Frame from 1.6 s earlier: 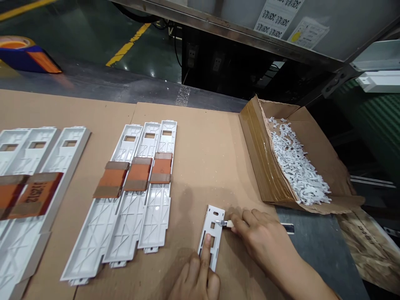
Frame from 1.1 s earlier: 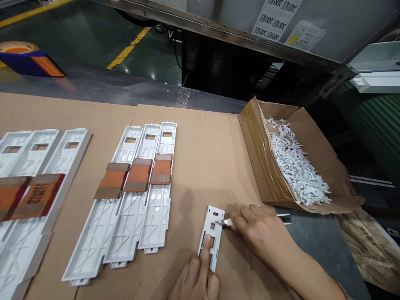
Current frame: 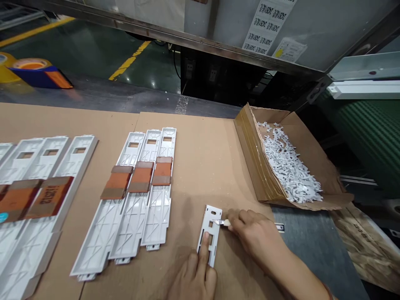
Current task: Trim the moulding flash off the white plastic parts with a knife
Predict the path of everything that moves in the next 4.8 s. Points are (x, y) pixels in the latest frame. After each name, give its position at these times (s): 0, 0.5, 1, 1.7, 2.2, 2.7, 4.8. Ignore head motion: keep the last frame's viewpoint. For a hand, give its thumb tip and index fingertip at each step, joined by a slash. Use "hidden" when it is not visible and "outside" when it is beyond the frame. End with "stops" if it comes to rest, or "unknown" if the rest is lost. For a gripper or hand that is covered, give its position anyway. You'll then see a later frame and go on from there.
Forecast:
small trimming knife: (227, 223) (226, 230) (227, 226) (227, 208) (218, 235) (232, 234) outside
right hand: (234, 225)/(230, 218) (234, 233)/(229, 224) (235, 227)/(230, 220) (230, 206)/(236, 210) (220, 224)/(211, 214) (234, 228)/(232, 227) unknown

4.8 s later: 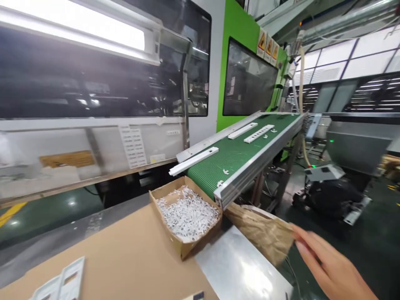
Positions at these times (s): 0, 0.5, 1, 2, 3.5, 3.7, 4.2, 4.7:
long white plastic panel with square hole: (194, 161) (198, 160) outside outside outside outside outside outside
right hand: (277, 227)/(267, 210) (179, 161)/(180, 156) outside/(37, 283) unknown

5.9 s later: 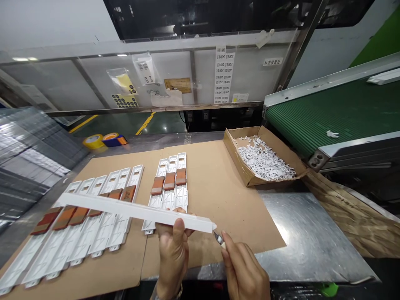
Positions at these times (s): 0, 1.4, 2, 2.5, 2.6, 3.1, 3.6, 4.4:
small trimming knife: (221, 242) (267, 242) (229, 266) (215, 263) (211, 264) (209, 263) (206, 273) (221, 245)
long white plastic panel with square hole: (139, 212) (151, 228) (171, 203) (173, 203) (173, 203) (174, 204) (175, 201) (154, 206)
right hand: (225, 254)/(223, 231) (245, 245)/(246, 247) (226, 269)/(216, 267) (215, 264)/(217, 285) (212, 262)/(218, 284) (210, 262)/(217, 284) (209, 271)/(214, 295) (224, 253)/(219, 247)

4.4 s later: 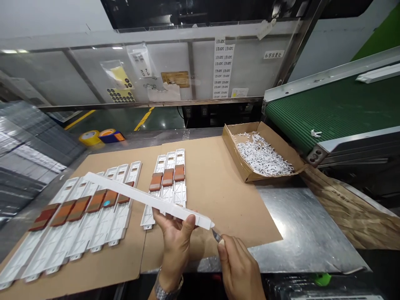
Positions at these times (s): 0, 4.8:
small trimming knife: (219, 239) (219, 192)
right hand: (222, 247)/(217, 242) (221, 188)/(224, 193)

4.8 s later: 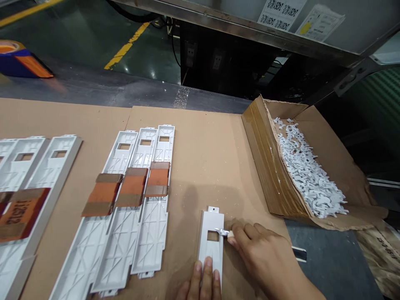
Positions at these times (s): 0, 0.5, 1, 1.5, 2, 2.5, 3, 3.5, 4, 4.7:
small trimming knife: (229, 234) (229, 234) (229, 232) (234, 235) (232, 237) (230, 237) (230, 234) (236, 235) (227, 223) (252, 223)
long white plastic panel with square hole: hidden (210, 262) (210, 263) (210, 263) (210, 264) (211, 264) (211, 264) (210, 264) (210, 266) (210, 271)
right hand: (236, 231)/(237, 236) (234, 237)/(236, 237) (235, 233)/(237, 233) (241, 236)/(240, 238) (235, 240)/(236, 244) (236, 239)/(236, 239) (236, 235)/(236, 236) (240, 236)/(239, 240) (220, 227)/(222, 221) (244, 219)/(249, 236)

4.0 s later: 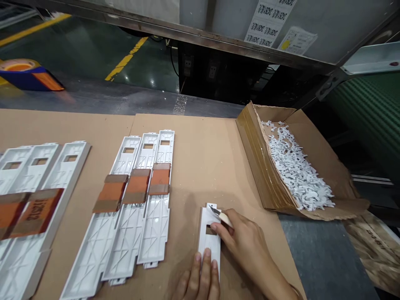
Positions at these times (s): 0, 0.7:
small trimming knife: (224, 217) (246, 216)
left hand: (211, 277)/(215, 262) outside/(228, 287)
right hand: (218, 222)/(220, 217) (239, 213)/(244, 227)

